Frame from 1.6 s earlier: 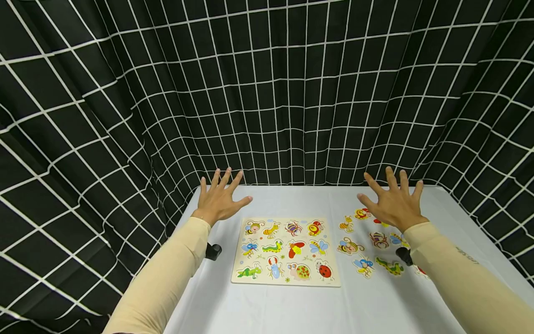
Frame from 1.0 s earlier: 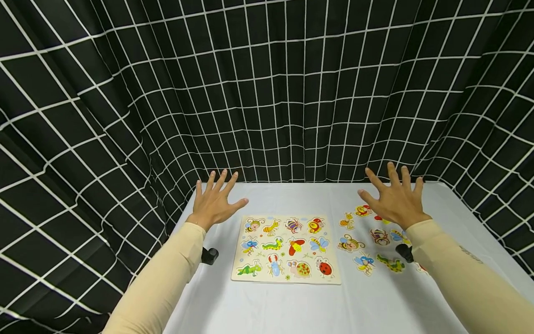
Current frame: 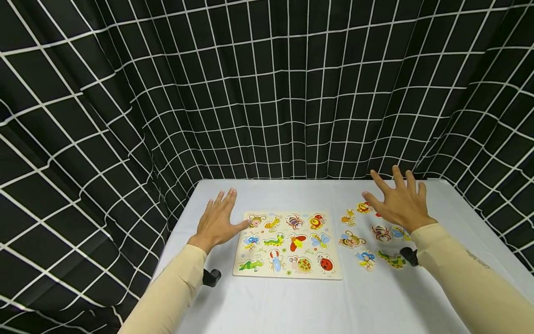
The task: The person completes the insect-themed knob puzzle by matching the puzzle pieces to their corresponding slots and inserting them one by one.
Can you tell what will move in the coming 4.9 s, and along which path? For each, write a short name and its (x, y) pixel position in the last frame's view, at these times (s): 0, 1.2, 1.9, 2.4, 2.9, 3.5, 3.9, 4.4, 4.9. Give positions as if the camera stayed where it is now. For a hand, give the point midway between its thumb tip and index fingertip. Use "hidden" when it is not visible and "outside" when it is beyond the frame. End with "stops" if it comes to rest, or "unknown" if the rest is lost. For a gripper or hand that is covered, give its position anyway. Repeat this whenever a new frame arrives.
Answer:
left hand: (248, 205) (250, 252) (248, 257) stops

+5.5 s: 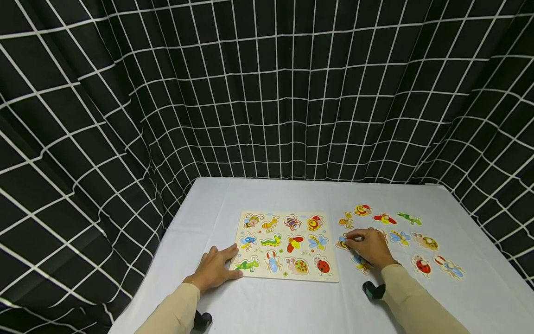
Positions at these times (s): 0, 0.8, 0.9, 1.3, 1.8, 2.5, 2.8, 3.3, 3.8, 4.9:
bee puzzle piece: (345, 243) (336, 226) (332, 221) (311, 211) (288, 205) (270, 207) (262, 210) (253, 216) (248, 218) (248, 223)
right hand: (351, 240) (339, 225) (335, 220) (315, 211) (294, 206) (276, 207) (268, 208) (259, 213) (253, 214) (253, 220)

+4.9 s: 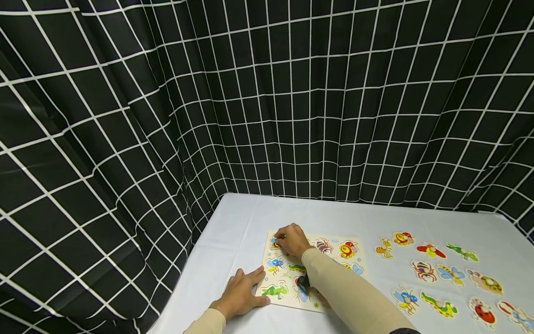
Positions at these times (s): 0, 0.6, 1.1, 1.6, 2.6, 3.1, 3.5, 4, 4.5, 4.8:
right hand: (280, 240) (280, 240) (280, 240) (280, 229) (313, 187) (346, 179) (377, 182) (392, 198) (392, 215) (391, 224)

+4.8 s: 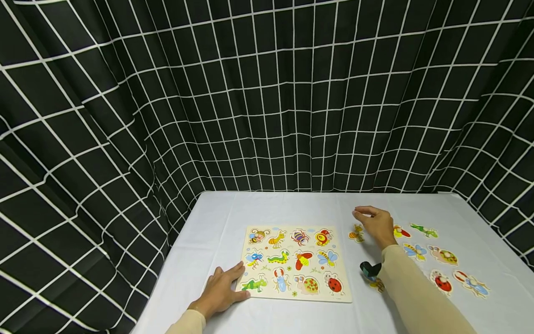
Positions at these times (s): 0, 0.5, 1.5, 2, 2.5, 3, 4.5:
orange ant puzzle piece: (356, 233) (356, 233) (354, 234) (345, 215) (320, 203) (296, 202) (271, 232)
right hand: (361, 210) (360, 221) (359, 230) (351, 211) (328, 200) (304, 199) (277, 227)

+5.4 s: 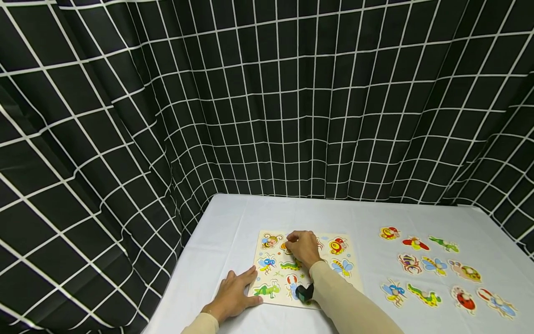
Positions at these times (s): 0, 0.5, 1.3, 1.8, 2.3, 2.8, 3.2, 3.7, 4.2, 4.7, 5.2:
right hand: (291, 242) (291, 243) (294, 228) (309, 210) (340, 192) (387, 189) (415, 197) (428, 224) (423, 243) (421, 256) (416, 260)

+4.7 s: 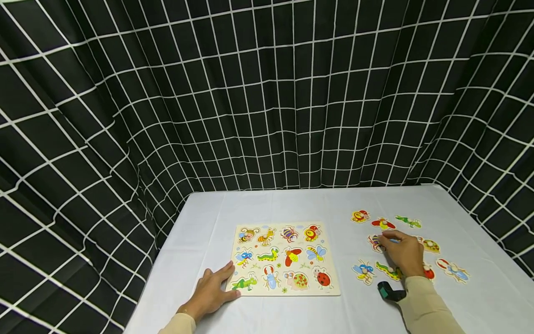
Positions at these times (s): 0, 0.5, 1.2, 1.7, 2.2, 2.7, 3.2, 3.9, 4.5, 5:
spider puzzle piece: (376, 243) (376, 242) (359, 214) (327, 198) (292, 197) (280, 209) (283, 222) (285, 233) stops
right hand: (386, 236) (382, 240) (370, 210) (339, 195) (304, 194) (290, 206) (290, 218) (292, 228) stops

